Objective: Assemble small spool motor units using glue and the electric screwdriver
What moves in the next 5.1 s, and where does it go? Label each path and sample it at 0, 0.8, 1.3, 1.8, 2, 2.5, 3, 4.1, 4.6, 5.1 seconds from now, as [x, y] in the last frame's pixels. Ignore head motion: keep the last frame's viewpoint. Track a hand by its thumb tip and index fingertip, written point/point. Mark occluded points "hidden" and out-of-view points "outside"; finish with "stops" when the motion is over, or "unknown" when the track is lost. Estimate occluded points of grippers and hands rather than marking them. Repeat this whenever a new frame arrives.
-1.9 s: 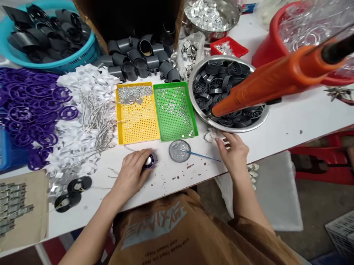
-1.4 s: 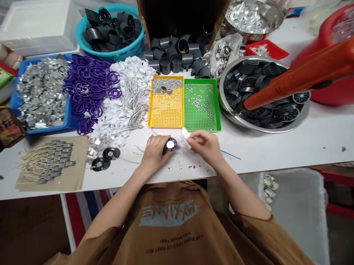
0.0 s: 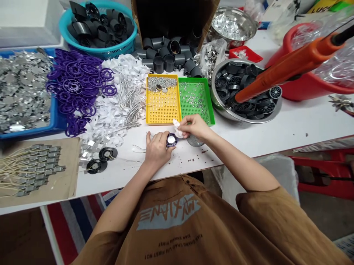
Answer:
purple-topped spool unit: [171, 140] [170, 141] [170, 141] [170, 141] [169, 140] [170, 140] [171, 141] [113, 203] hidden hidden
crumpled white tissue: [178, 129] [176, 137] [174, 137] [179, 140] [179, 141] [180, 143] [198, 135] hidden hidden [227, 128]
left hand: [174, 144]/[170, 134] [174, 145]/[172, 133] [174, 145]/[170, 133] [174, 145]/[170, 134] [174, 145]/[171, 134] [174, 145]/[171, 133] [173, 145]/[171, 133] [93, 203]/[101, 173] [98, 193]/[97, 193] [105, 212]/[109, 204]
right hand: [176, 131]/[179, 130] [180, 139]/[179, 136] [175, 137]/[178, 137] [178, 134]/[177, 136] [180, 138]/[175, 134] [179, 138]/[176, 135] [196, 129]/[200, 126] unknown

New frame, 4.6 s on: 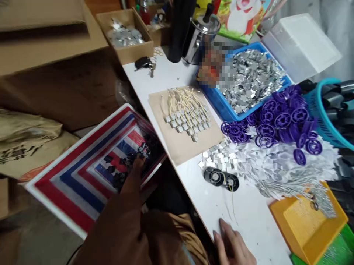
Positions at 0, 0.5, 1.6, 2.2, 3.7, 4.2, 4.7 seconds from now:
black spool unit with wire: [213, 177] [213, 177] [255, 243] [261, 259] outside outside outside
left hand: [153, 152]/[151, 148] [158, 189]/[162, 184] [246, 245]/[278, 251] outside/[275, 259] outside outside outside
right hand: [221, 231]/[222, 218] [247, 218]/[250, 207] outside outside outside outside outside

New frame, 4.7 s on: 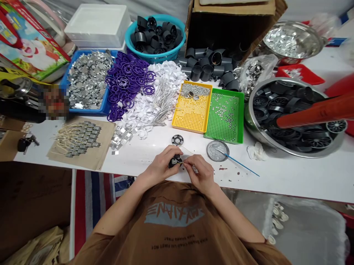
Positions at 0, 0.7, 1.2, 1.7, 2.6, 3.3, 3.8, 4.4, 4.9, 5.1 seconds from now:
black spool unit with wire: [176, 160] [177, 162] [174, 162] [182, 159] [196, 150] [193, 152] [189, 160] [188, 166] [142, 146] [142, 146]
orange electric screwdriver: [318, 113] [318, 113] [318, 113] outside [273, 85] outside hidden [269, 154] outside outside
left hand: [179, 164]/[184, 156] [180, 158]/[184, 155] [182, 162]/[183, 158] [188, 172]/[188, 154] [201, 164]/[201, 151] [199, 162]/[197, 150] [196, 167]/[195, 155] [194, 173]/[193, 164] [167, 151]/[170, 135] [183, 146]/[187, 133]
right hand: [187, 164]/[184, 166] [188, 161]/[187, 162] [186, 162]/[185, 164] [290, 116]/[345, 92] [245, 88]/[250, 88] [297, 99]/[298, 93] [244, 135]/[244, 130] [214, 155]/[218, 146] outside [347, 109]/outside

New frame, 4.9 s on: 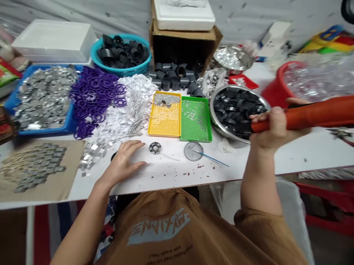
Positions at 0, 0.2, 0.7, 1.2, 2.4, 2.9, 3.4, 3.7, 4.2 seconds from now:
black spool unit with wire: [155, 148] [158, 148] [163, 156] [160, 159] [168, 166] [169, 166] [166, 167] [161, 166] [160, 167]
orange electric screwdriver: [307, 116] [308, 106] [265, 107] stops
left hand: [145, 160]/[146, 144] [161, 152]/[164, 139] [167, 161]/[167, 147] [161, 164]/[165, 150] [174, 173]/[173, 154] [174, 171]/[172, 157] [173, 172]/[170, 160] [171, 173]/[166, 160] [169, 176]/[167, 160]
right hand: [274, 108]/[288, 102] [264, 106]/[272, 103] [204, 156]/[208, 149] [180, 174]/[178, 171] [173, 169]/[171, 165] [175, 166]/[174, 169] [174, 168]/[172, 169] [173, 168]/[172, 167] [177, 173]/[174, 170]

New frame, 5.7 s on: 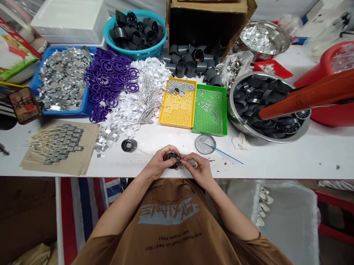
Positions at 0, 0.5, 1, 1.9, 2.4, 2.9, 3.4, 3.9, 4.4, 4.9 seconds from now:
black spool unit with wire: [173, 160] [174, 161] [172, 158] [173, 145] [173, 147] [176, 149] [176, 154] [177, 154] [177, 155] [178, 162]
orange electric screwdriver: [308, 96] [308, 96] [308, 96] [236, 66] [236, 69] [293, 81] [252, 123] [265, 131] [269, 134] [249, 137]
left hand: [180, 160]/[178, 154] [179, 161]/[178, 155] [179, 164]/[179, 153] [180, 151]/[178, 139] [182, 154]/[178, 142] [182, 154]/[179, 145] [182, 160]/[179, 150] [185, 161]/[181, 151] [186, 162]/[182, 152] [184, 169]/[183, 159]
right hand: [182, 161]/[182, 163] [183, 161]/[183, 163] [258, 131]/[312, 115] [217, 73]/[221, 75] [216, 77]/[221, 76] [239, 99]/[239, 94] [212, 130]/[214, 125] [217, 136]/[219, 125] [222, 137]/[222, 129] [203, 151]/[207, 143]

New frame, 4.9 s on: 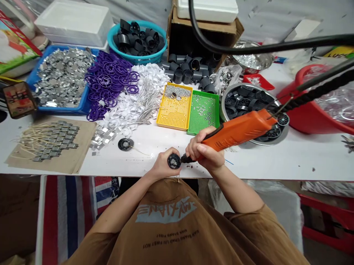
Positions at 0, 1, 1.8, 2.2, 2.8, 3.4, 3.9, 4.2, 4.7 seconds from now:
black spool unit with wire: [126, 144] [126, 144] [126, 144] [126, 144] [126, 144] [128, 145] [131, 151] [126, 157] [138, 150]
black spool unit with wire: [174, 160] [169, 151] [167, 151] [162, 148] [157, 144] [157, 144] [159, 149] [151, 156] [154, 152]
orange electric screwdriver: [235, 131] [278, 100] stops
small white plastic pieces: hidden hidden hidden hidden [130, 99] [169, 137] [169, 140] stops
left hand: [180, 167]/[179, 158] [175, 158]/[173, 145] [171, 159]/[168, 144] [160, 151]/[168, 140] [118, 138]/[118, 136] [133, 147]/[130, 141] [136, 155]/[137, 145] [136, 160]/[131, 151] [119, 159]/[127, 146]
right hand: [198, 146]/[201, 140] [248, 125]/[251, 117] [184, 162]/[181, 163] [181, 157]/[179, 157] [131, 107]/[129, 108] [172, 135]/[170, 134] [155, 156]/[150, 142] [149, 162]/[148, 152] [170, 147]/[170, 135]

